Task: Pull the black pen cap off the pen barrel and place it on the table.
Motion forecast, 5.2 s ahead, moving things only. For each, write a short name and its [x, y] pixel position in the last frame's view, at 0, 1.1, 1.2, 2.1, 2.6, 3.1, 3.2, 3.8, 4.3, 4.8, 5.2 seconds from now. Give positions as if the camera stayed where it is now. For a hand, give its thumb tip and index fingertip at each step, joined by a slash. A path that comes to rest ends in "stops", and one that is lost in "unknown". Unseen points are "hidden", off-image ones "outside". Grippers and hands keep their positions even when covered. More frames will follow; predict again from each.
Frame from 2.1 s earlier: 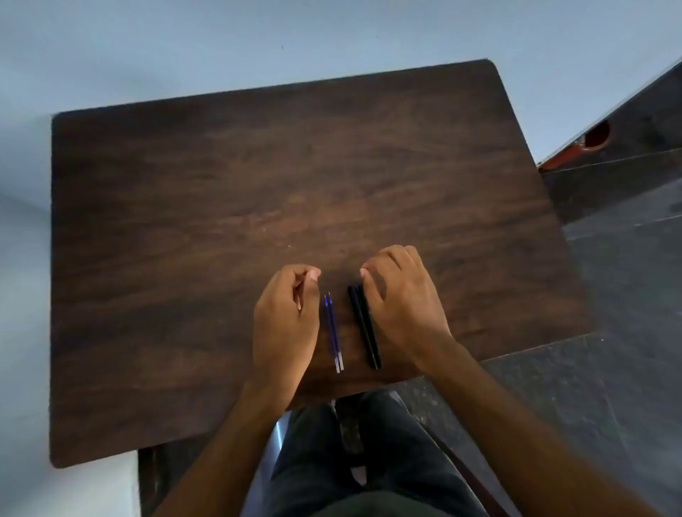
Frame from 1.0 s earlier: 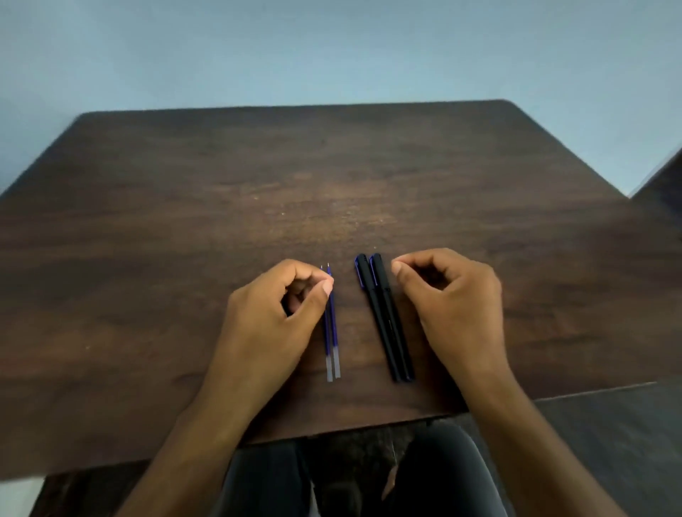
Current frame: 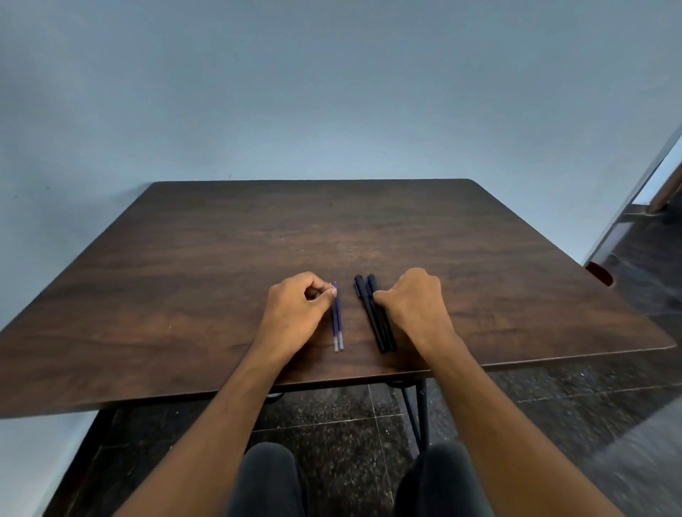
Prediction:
black pen barrel: [386, 325] [379, 311] [388, 302] [372, 286] [366, 284] [367, 285] [369, 285] [378, 297] [367, 303] [367, 309] [359, 322]
black pen cap: [373, 285] [344, 256] [343, 255] [343, 252] [337, 250] [333, 249] [333, 249] [333, 251] [321, 257] [296, 278] [283, 301]
black pen grip with blue tip: hidden hidden hidden hidden hidden hidden hidden hidden hidden [332, 266] [320, 272]
left hand: [334, 288]/[334, 293] [349, 249]/[351, 262] [349, 250]/[348, 261] [350, 249]/[349, 252] [342, 248]/[344, 252] [343, 244]/[334, 255] [343, 244]/[333, 253] [338, 247]/[330, 255] [320, 250]/[323, 259] [303, 265]/[294, 266] [298, 284]/[284, 283]
right hand: [379, 295]/[395, 308] [355, 274]/[358, 280] [357, 268]/[356, 274] [356, 257]/[347, 273] [350, 255]/[340, 273] [350, 254]/[337, 271] [350, 253]/[339, 273] [361, 270]/[343, 284] [348, 280]/[330, 287] [345, 279]/[328, 287] [331, 286]/[317, 297]

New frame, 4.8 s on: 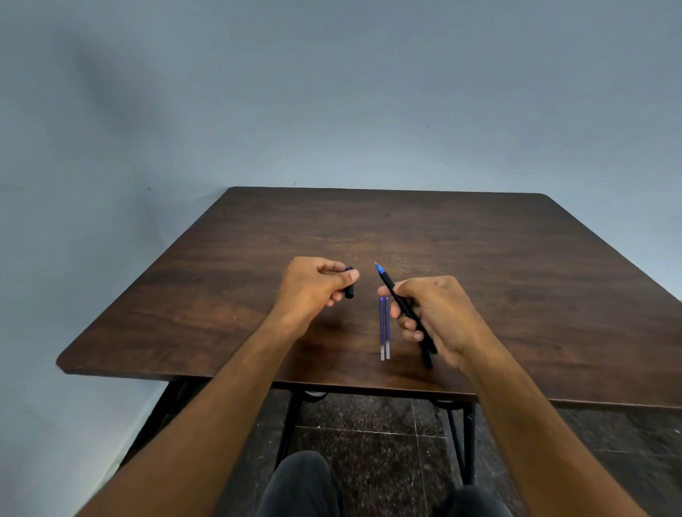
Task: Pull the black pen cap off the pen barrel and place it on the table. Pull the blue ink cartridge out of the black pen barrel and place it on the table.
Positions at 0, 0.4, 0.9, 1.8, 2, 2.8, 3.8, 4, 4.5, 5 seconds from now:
black pen barrel: [417, 323] [407, 335] [403, 333] [411, 320] [414, 320] [411, 317] stops
black pen cap: [348, 285] [335, 306] [328, 301] stops
black pen grip with blue tip: [385, 276] [372, 282] [370, 281] [380, 275] [382, 276] [380, 270] stops
left hand: [356, 273]/[348, 273] [350, 291]/[336, 289] [341, 270]/[336, 272] [387, 271]/[389, 271] [391, 273]/[385, 276] [389, 266]/[383, 270] [386, 270]/[397, 262] [396, 265]/[392, 268] [379, 271]/[394, 260] [381, 261]/[388, 253]
right hand: [397, 290]/[378, 296] [382, 296]/[367, 305] [380, 295]/[365, 308] [390, 289]/[380, 303] [391, 291]/[379, 304] [390, 286]/[378, 299] [395, 284]/[383, 296] [393, 286]/[381, 294] [396, 285]/[382, 292] [390, 286]/[382, 286]

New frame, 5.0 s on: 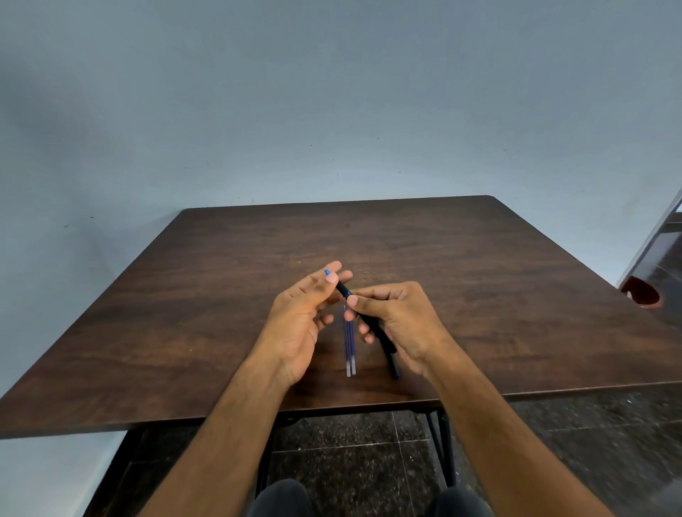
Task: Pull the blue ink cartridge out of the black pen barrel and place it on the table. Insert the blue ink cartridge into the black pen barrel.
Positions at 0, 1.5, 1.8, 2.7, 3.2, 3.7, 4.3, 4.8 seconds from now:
black pen barrel: [373, 325] [375, 325] [374, 326] [352, 338] [334, 334] [347, 312] [342, 311] [401, 317]
black pen grip with blue tip: [337, 282] [334, 282] [315, 274] [293, 339] stops
blue ink cartridge: hidden hidden [337, 295] [333, 285] [348, 281] [370, 278] [409, 272] [461, 324]
left hand: [337, 276]/[344, 267] [336, 266]/[334, 278] [317, 260]/[317, 271] [308, 344]/[295, 339] [311, 318]/[305, 318] [346, 318]/[345, 304] [347, 312]/[347, 301] [409, 314]/[411, 306]
right hand: [349, 300]/[342, 301] [350, 303]/[344, 297] [348, 307]/[343, 304] [336, 302]/[335, 305] [340, 302]/[342, 302] [358, 290]/[360, 297] [418, 255]/[416, 264] [445, 304]/[455, 316]

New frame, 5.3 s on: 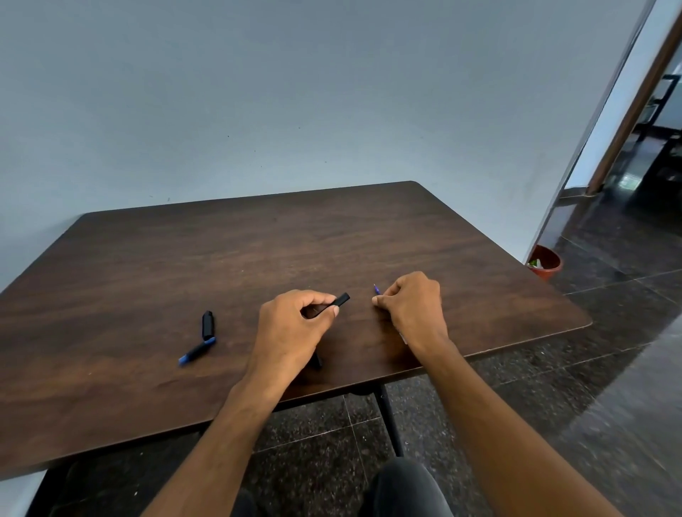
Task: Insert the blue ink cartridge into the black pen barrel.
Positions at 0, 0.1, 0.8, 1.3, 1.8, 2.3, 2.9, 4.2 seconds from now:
black pen barrel: [326, 308] [322, 307] [258, 305] [243, 317] [231, 330] [234, 329] [237, 329] [243, 322]
blue ink cartridge: [380, 296] [378, 297] [388, 315] stops
blue ink cartridge: [271, 339] [271, 339] [271, 339] [271, 339] [271, 339] [280, 343] [275, 322] [269, 287]
left hand: [335, 305]/[335, 295] [331, 305]/[331, 294] [266, 303]/[264, 293] [251, 316]/[249, 306] [237, 327]/[236, 317] [240, 329]/[238, 318] [244, 329]/[243, 322] [250, 323]/[252, 313]
right hand: [373, 298]/[381, 306] [371, 299]/[380, 305] [371, 294]/[385, 304] [316, 296]/[321, 307] [278, 312]/[286, 310] [281, 310]/[282, 309] [263, 307]/[284, 310] [276, 290]/[277, 298]

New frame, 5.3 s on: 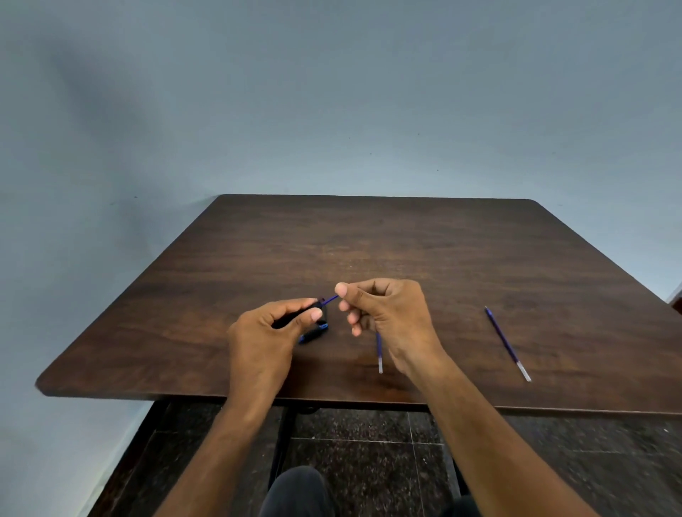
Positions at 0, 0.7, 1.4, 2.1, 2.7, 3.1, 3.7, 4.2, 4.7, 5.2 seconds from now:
black pen barrel: [293, 317] [255, 321] [305, 318] [311, 319] [314, 318] [315, 317] [314, 315] stops
black pen grip with blue tip: [313, 334] [316, 325] [371, 303] [370, 306] [362, 306] [363, 303] [361, 301] [360, 302] [361, 297] [361, 294]
blue ink cartridge: [331, 298] [297, 301] [345, 309] [344, 312] hidden hidden hidden hidden hidden hidden
left hand: [319, 312]/[316, 297] [283, 318]/[278, 305] [331, 321]/[325, 303] [338, 323]/[334, 305] [342, 321]/[336, 304] [343, 319]/[338, 303] [342, 315]/[336, 300] stops
right hand: [338, 287]/[341, 297] [308, 326]/[307, 321] [362, 307]/[362, 305] [355, 314]/[352, 305] [351, 318]/[353, 292] [352, 316]/[353, 296] [349, 312]/[350, 300] [343, 290]/[355, 315] [346, 291]/[361, 309] [349, 291]/[355, 304]

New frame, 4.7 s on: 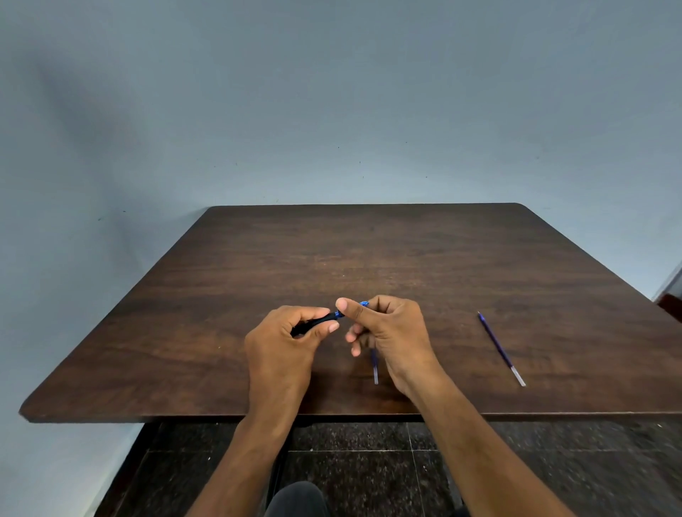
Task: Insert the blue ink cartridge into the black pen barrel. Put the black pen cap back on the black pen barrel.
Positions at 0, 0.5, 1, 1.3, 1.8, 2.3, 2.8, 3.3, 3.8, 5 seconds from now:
black pen barrel: [307, 325] [308, 324] [305, 322] [303, 322] [306, 322] [304, 323] [304, 322] [302, 321] [293, 323] [263, 328]
black pen cap: [313, 322] [313, 322] [313, 322] [313, 322] [313, 322] [313, 322] [313, 322] [313, 322] [313, 322] [308, 308]
black pen grip with blue tip: [353, 308] [353, 306] [349, 305] [347, 305] [347, 305] [345, 305] [346, 306] [344, 304] [336, 306] [301, 302]
left hand: [335, 325]/[328, 308] [335, 323]/[327, 307] [332, 320]/[324, 306] [332, 320]/[324, 306] [331, 320]/[325, 305] [329, 320]/[322, 306] [331, 319]/[323, 305] [327, 318]/[320, 305] [319, 320]/[311, 309] [291, 318]/[285, 308]
right hand: [338, 303]/[354, 320] [341, 302]/[347, 315] [340, 302]/[341, 311] [342, 305]/[341, 301] [336, 311]/[337, 312] [335, 307]/[335, 311] [343, 309]/[339, 306] [338, 308]/[335, 302] [335, 301]/[329, 304] [316, 319]/[325, 329]

